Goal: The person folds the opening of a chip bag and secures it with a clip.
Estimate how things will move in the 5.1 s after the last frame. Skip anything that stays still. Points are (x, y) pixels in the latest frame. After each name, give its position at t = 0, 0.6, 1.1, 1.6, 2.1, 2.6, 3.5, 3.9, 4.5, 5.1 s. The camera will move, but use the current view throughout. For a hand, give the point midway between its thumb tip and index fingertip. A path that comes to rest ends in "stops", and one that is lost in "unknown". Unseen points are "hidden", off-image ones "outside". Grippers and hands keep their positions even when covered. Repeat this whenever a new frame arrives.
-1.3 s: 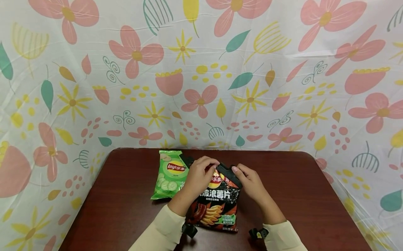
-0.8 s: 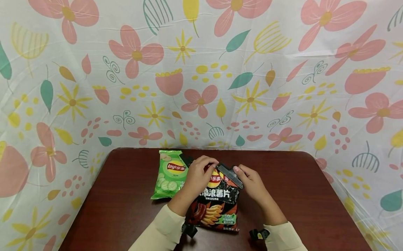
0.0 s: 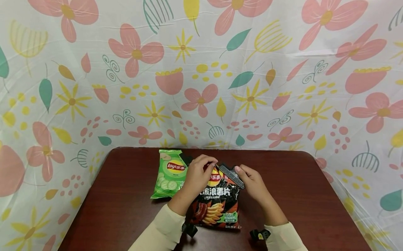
black bag clip: (232, 176) (229, 174) (228, 174) (226, 172) stops
right hand: (246, 174) (241, 173) (240, 173) (236, 169) (237, 167) (236, 168) stops

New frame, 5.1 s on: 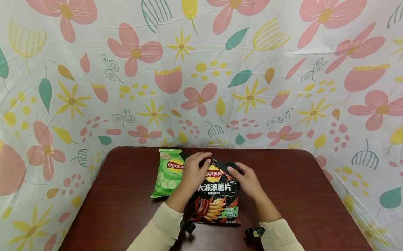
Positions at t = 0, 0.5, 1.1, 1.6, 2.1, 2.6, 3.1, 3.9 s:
black chip bag: (217, 191) (218, 188) (219, 187) (220, 184) (221, 183) stops
black bag clip: (227, 168) (230, 167) (232, 165) stops
left hand: (218, 156) (210, 154) (208, 162) (211, 170) (214, 175) (216, 178) stops
right hand: (235, 168) (237, 166) (240, 163) (242, 161) (243, 161) (245, 162) (244, 163) (245, 165)

